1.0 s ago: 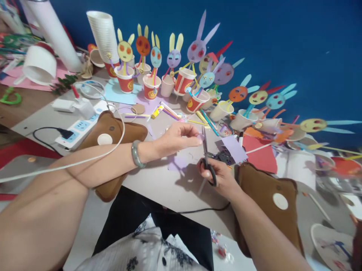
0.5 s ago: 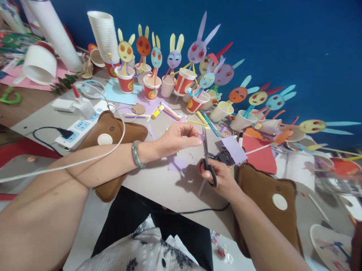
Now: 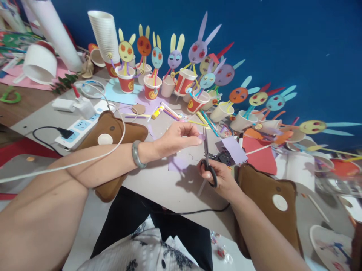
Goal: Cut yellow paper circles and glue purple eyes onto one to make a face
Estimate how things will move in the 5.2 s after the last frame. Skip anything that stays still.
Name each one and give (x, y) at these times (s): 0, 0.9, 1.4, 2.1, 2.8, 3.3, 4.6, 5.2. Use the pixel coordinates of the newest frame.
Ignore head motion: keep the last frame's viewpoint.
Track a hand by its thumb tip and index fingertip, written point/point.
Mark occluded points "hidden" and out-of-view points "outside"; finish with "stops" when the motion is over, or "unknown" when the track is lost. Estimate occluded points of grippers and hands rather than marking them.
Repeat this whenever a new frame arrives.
left hand: (205, 141)/(194, 141) (208, 129)/(198, 140) (206, 143)/(194, 142) (208, 143)/(194, 142) (206, 142)/(192, 141) (201, 127)/(197, 141) (206, 140)/(194, 138) (204, 138)/(193, 136)

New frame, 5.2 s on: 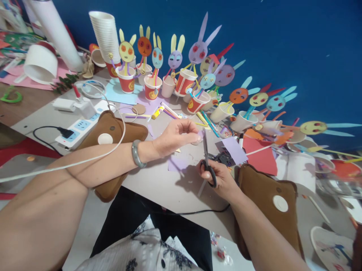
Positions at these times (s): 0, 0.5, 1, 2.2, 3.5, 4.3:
left hand: (204, 138)/(193, 136) (209, 131)/(198, 135) (208, 140)/(196, 140) (204, 139)/(194, 138) stops

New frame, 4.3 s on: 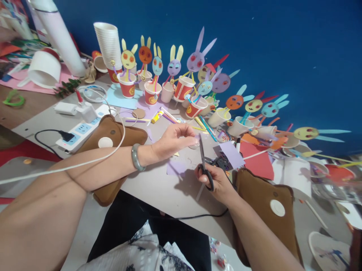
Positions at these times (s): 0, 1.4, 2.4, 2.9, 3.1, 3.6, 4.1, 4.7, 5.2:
black-handled scissors: (204, 163) (223, 155) hidden hidden hidden (220, 157) stops
left hand: (201, 141)/(192, 140) (197, 140)/(194, 143) (144, 158)/(146, 160) (146, 161)/(145, 168) (149, 162)/(148, 167) (151, 163)/(146, 167) (148, 159)/(152, 160) (149, 164)/(148, 168) (150, 163)/(148, 167)
right hand: (198, 177)/(201, 180) (207, 162)/(209, 165) unknown

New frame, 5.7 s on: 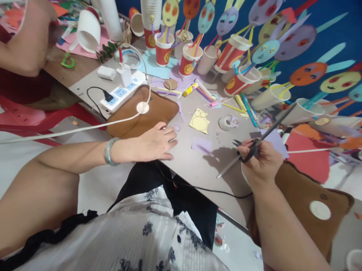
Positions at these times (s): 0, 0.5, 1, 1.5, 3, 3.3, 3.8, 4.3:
black-handled scissors: (262, 139) (259, 139) (256, 139) (271, 139) (264, 140) (266, 138) (243, 141) (237, 142)
small purple paper piece: hidden hidden hidden hidden (233, 145) (234, 144) (240, 122) (238, 120)
left hand: (174, 158)/(169, 146) (169, 169)/(168, 167) (171, 172)/(172, 173) (243, 143)/(237, 143) (230, 144)/(229, 146) (233, 144)/(229, 145) (239, 124)/(232, 125) (239, 121)/(230, 123)
right hand: (237, 144)/(241, 149) (235, 144)/(239, 149) (233, 144)/(238, 151) (237, 148)/(238, 151) (231, 145)/(236, 148) (236, 143)/(236, 148) (229, 152)/(231, 159) (228, 152)/(228, 161)

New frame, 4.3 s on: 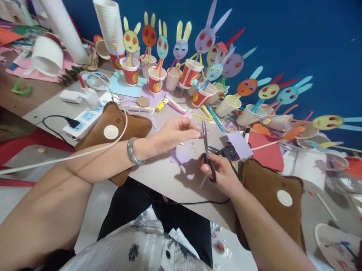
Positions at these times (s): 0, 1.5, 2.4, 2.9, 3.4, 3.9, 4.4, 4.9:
black-handled scissors: (206, 152) (247, 150) (238, 149) (240, 149) (240, 148) (243, 147) (243, 147) (238, 147)
left hand: (203, 134)/(196, 136) (160, 149)/(161, 151) (151, 146)/(155, 146) unknown
right hand: (199, 164)/(204, 170) (226, 152)/(222, 161) (227, 151)/(220, 160) (227, 150)/(221, 159) (226, 151)/(220, 159) (225, 150)/(220, 160) (225, 150)/(221, 160) (216, 150)/(217, 156)

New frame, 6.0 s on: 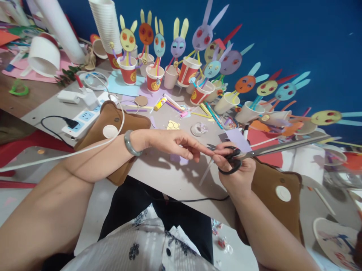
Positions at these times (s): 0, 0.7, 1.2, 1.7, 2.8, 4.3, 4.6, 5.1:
black-handled scissors: (249, 154) (253, 155) (254, 155) (251, 157) (261, 154) (253, 145) (256, 145) (250, 144)
curled purple paper scrap: (203, 128) (203, 128) (203, 128) (203, 128) hidden (199, 133) (200, 134) (211, 201)
left hand: (190, 163)/(213, 158) (192, 167)/(216, 157) (193, 159)/(218, 151) (190, 160)/(215, 154) (204, 121)/(199, 125) (189, 141)/(191, 140) (195, 140)/(196, 142) (163, 155)/(160, 157)
right hand: (212, 154)/(213, 154) (217, 153)/(217, 157) (218, 150)/(218, 150) (213, 151)/(214, 151) (226, 148)/(230, 147) (227, 141)/(226, 144) (230, 141)/(229, 145) (227, 141)/(227, 144)

